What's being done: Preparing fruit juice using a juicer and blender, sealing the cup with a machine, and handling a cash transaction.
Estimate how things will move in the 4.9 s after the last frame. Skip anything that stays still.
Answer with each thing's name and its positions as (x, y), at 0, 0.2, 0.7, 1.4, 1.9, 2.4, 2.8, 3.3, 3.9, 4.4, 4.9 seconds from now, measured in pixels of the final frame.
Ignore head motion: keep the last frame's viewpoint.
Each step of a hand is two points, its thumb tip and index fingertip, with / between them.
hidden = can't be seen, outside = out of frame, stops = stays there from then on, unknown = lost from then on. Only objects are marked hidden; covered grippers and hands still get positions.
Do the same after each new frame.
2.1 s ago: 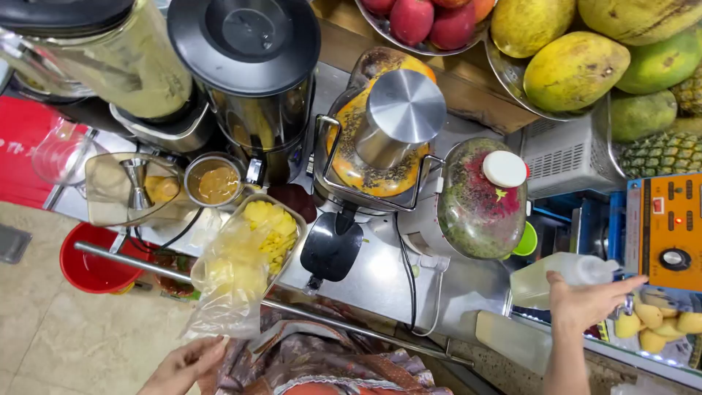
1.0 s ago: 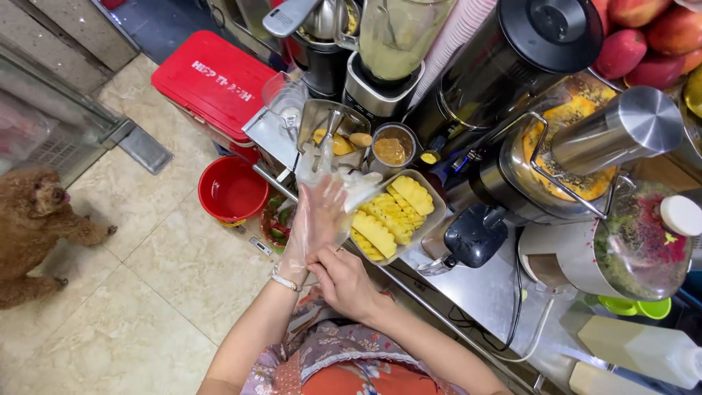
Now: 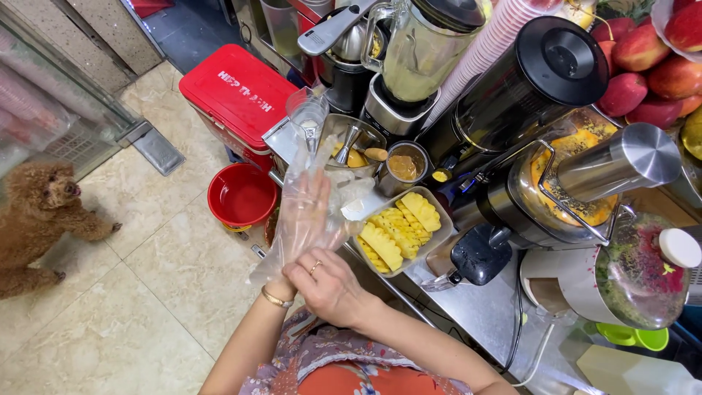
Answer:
clear juicer lid with steel chute: (576, 176) (576, 176) (576, 176) (576, 176) (576, 176) (576, 176) (576, 176) (576, 176) (580, 176) (588, 177) (658, 153)
black juicer pusher with steel cap: (649, 155) (649, 155) (649, 155) hidden hidden hidden hidden hidden (657, 158) (667, 162) outside
metal juicer locking bar: (568, 211) (568, 211) (568, 211) (568, 211) (565, 223) (561, 236) (552, 233) (512, 270) (509, 292) stops
clear plastic glove: (305, 208) (307, 214) (459, 195) outside hidden hidden hidden hidden hidden hidden hidden
left hand: (347, 216)/(329, 176) (305, 179)/(336, 182) (456, 153)/(496, 139) outside outside (701, 197)/outside (684, 178)/outside (683, 178)/outside (555, 197)/(550, 162) (501, 200)/(530, 165) (582, 183)/(609, 144)
right hand: (291, 272)/(288, 266) (290, 280)/(297, 259) (419, 262)/(454, 242) (612, 244)/(610, 249) (577, 228)/(531, 232) (557, 237)/(541, 227) (561, 239)/(539, 233) (519, 275)/(509, 258) (587, 189)/(693, 165) (583, 189)/outside outside

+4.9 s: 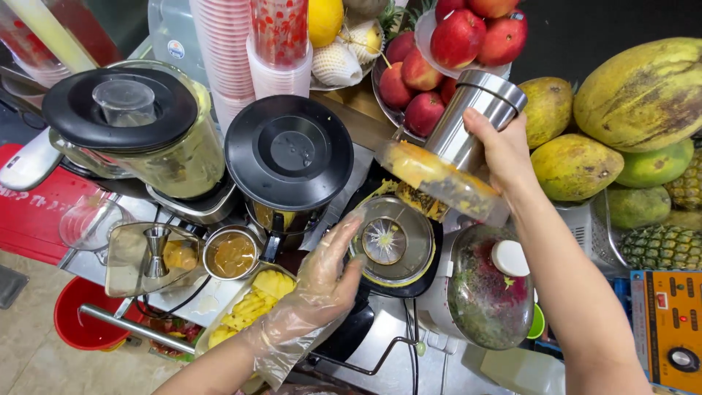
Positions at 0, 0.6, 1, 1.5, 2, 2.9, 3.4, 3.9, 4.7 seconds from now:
clear juicer lid with steel chute: (448, 170) (466, 154) (474, 154) (473, 153) (469, 145) (449, 195) (394, 232) (387, 250) hidden
black juicer pusher with steel cap: (490, 90) (514, 92) (517, 90) (515, 84) (514, 70) (493, 121) (443, 209) (437, 207) hidden
clump of orange fruit pulp: hidden (432, 138) (417, 149) (403, 166) (408, 192) (390, 212) (295, 290) (211, 350) hidden
left hand: (357, 261)/(361, 216) (499, 222)/(503, 142) (414, 224)/(438, 184) (395, 202)/(411, 164) (406, 211)/(408, 211) (388, 236)/(391, 215) (267, 302)/(283, 294) (189, 354)/(194, 345) outside
right hand: (461, 103)/(492, 106) (485, 86)/(499, 121) (479, 89)/(498, 121) (479, 79)/(489, 109) (510, 83)/(489, 96) (460, 135)/(490, 135) (401, 244)/(478, 202) (390, 243)/(472, 210) outside

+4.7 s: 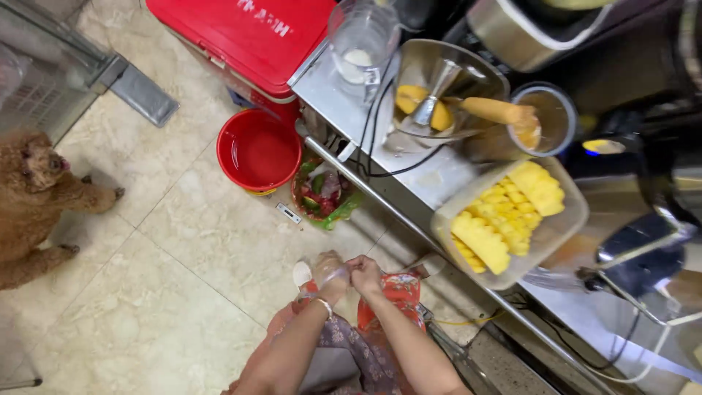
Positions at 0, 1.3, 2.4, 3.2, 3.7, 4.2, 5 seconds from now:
metal juicer locking bar: (642, 302) (642, 302) outside outside stops
juice jug with black lid: (636, 252) (636, 252) (636, 252) (554, 247) (528, 234) (528, 234) (558, 253)
left hand: (338, 259)/(339, 259) outside outside (565, 278)/(545, 266) (542, 157)/(552, 160) (528, 145)/(533, 148) (545, 296)/(527, 267)
right hand: (351, 268)/(347, 265) outside outside (687, 315)/(700, 309) outside outside outside

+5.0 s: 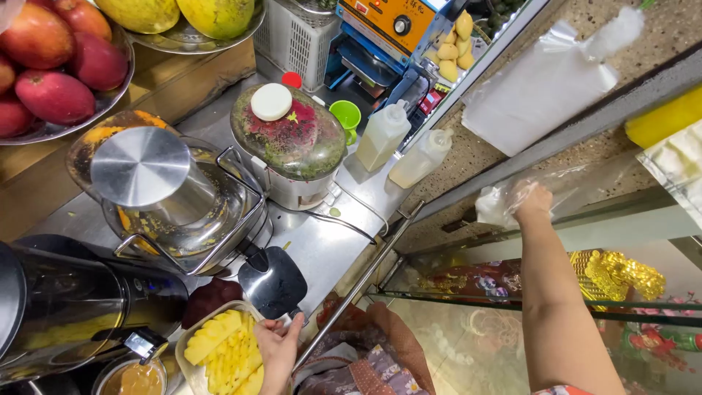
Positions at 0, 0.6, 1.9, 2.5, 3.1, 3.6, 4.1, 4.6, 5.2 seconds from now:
black juicer pusher with steel cap: (139, 167) (139, 167) (139, 167) (139, 167) (139, 167) (139, 167) (139, 167) (126, 162) (115, 45)
juice jug with black lid: (272, 282) (269, 297) (269, 297) (269, 297) (269, 297) (269, 297) (268, 282) stops
clear plastic glove: (559, 192) (441, 148) (78, 250) (115, 309) (71, 359) (110, 379) hidden hidden hidden
pineapple slice: hidden hidden hidden hidden hidden hidden hidden (249, 384) (136, 370)
left hand: (299, 317)/(276, 324) (292, 375)/(293, 330) (86, 312)/(75, 324) (183, 331)/(163, 304) outside/(20, 318) outside (206, 334)/(193, 311) outside/(231, 364) (165, 367)/(134, 340)
right hand: (516, 198)/(521, 200) (424, 111)/(438, 113) (192, 301)/(180, 284) (137, 308)/(132, 311) outside/(223, 387) outside (298, 324)/(273, 330) (150, 201)/(79, 140) outside

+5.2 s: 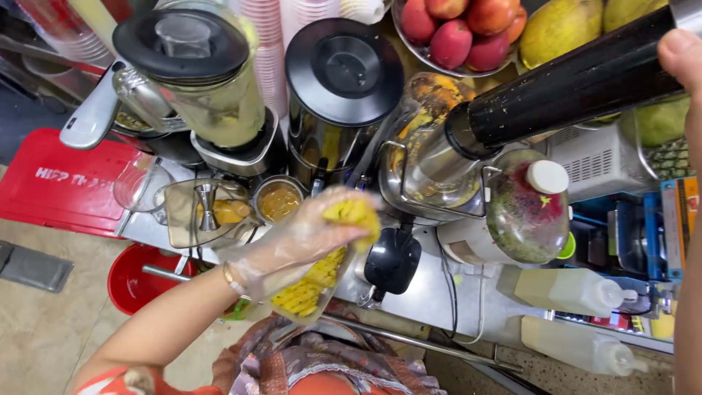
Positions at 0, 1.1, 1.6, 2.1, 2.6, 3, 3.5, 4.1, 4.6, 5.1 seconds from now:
black juicer pusher with steel cap: (576, 82) (479, 124) (490, 116) (553, 101) (623, 85) (518, 97) (485, 128) (489, 134) (550, 111) (619, 86)
pineapple slice: hidden hidden (320, 265) (368, 223) hidden hidden hidden hidden hidden hidden
pineapple slice: hidden hidden hidden hidden hidden hidden (324, 259) (324, 261) (394, 182) hidden
left hand: (361, 235)/(374, 205) (274, 286)/(272, 287) (325, 280)/(335, 259) (376, 234)/(377, 223) (486, 134)/(501, 90) (349, 215)/(359, 196) (319, 271)/(328, 253) (323, 265)/(325, 265) (402, 212)/(405, 150) (458, 155)/(472, 120)
right hand: (680, 39)/(641, 48) (456, 142)/(473, 90) (467, 132)/(488, 84) unknown

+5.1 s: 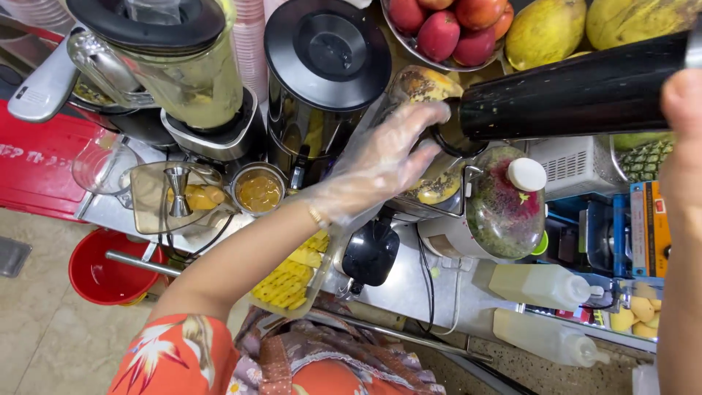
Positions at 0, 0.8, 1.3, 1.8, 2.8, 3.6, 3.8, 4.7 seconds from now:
clear tub of pineapple slices: (291, 272) (291, 256) (291, 258) (277, 269) (277, 269) (277, 263) (224, 305) (254, 324)
black juicer pusher with steel cap: (581, 90) (504, 141) (520, 136) (517, 136) (476, 143) (468, 119) stops
dark red cloth: (315, 207) (315, 207) (315, 207) (315, 207) (315, 207) (315, 207) (284, 210) (205, 234)
left hand: (431, 151)/(445, 116) (232, 269)/(236, 240) (229, 261)/(234, 245) (335, 300)/(335, 289) (341, 184)/(344, 190) (240, 317)/(240, 330) (167, 354)/(180, 359) (178, 346)/(193, 336)
right hand: (679, 89)/(656, 104) (449, 149)/(455, 125) (480, 152)/(481, 130) (488, 145)/(483, 149) (438, 160)/(459, 111) (299, 262)/(300, 233) (294, 227)/(297, 204) (323, 345)/(314, 324)

